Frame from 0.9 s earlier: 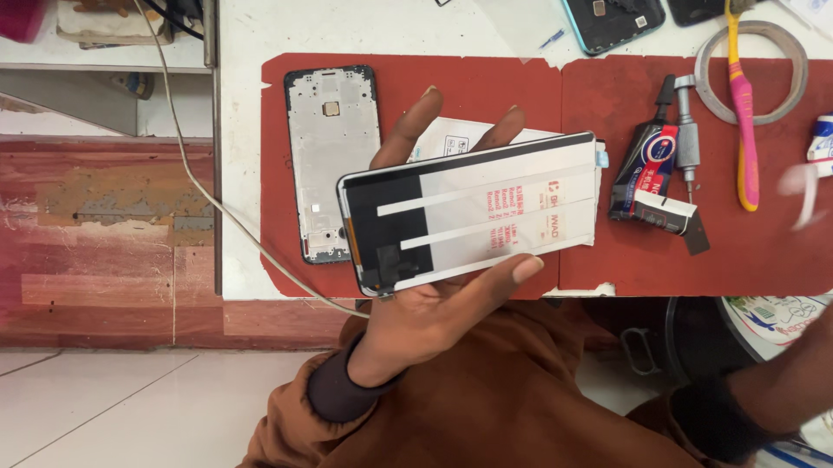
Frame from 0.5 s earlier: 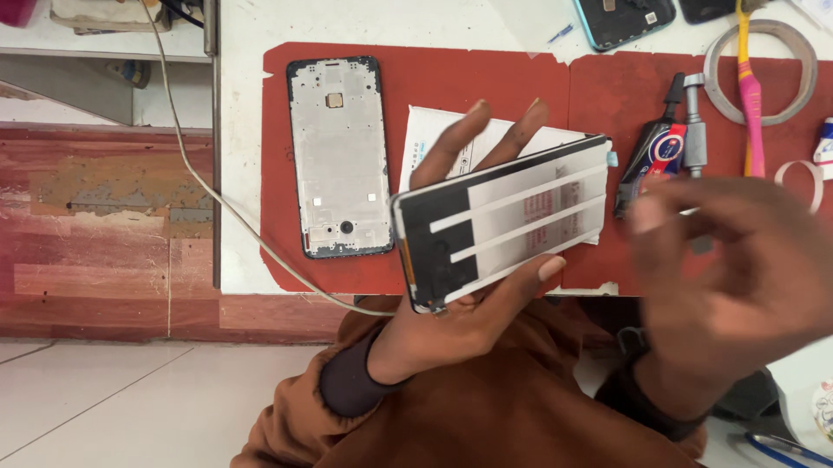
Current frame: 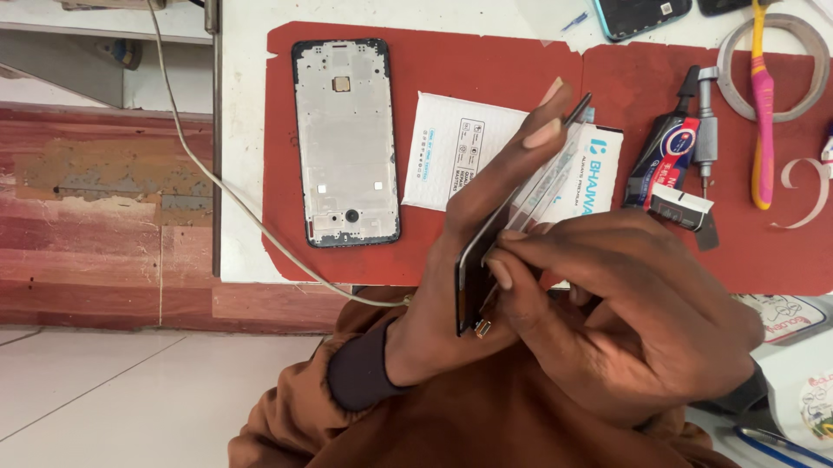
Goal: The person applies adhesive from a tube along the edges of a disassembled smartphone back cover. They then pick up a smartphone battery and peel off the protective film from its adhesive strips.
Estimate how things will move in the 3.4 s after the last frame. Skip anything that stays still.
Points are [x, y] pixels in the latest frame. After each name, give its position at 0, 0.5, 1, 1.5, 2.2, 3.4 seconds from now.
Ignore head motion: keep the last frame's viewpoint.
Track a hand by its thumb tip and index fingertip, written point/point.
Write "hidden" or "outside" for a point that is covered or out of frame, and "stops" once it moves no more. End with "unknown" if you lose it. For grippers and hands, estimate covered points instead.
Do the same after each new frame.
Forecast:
flat phone panel with white adhesive strips: [521, 214] [523, 217] [525, 213] [526, 215] [534, 214] [552, 223]
left hand: [561, 257]/[525, 168] [553, 241]/[548, 167] [537, 235]/[542, 177] [548, 229]/[531, 171] [567, 286]/[599, 208] [574, 292]/[593, 266]
right hand: [496, 257]/[531, 231] [508, 278]/[535, 252] [514, 265]/[541, 243] [519, 272]/[546, 248] [498, 331]/[555, 266] [527, 346]/[561, 283]

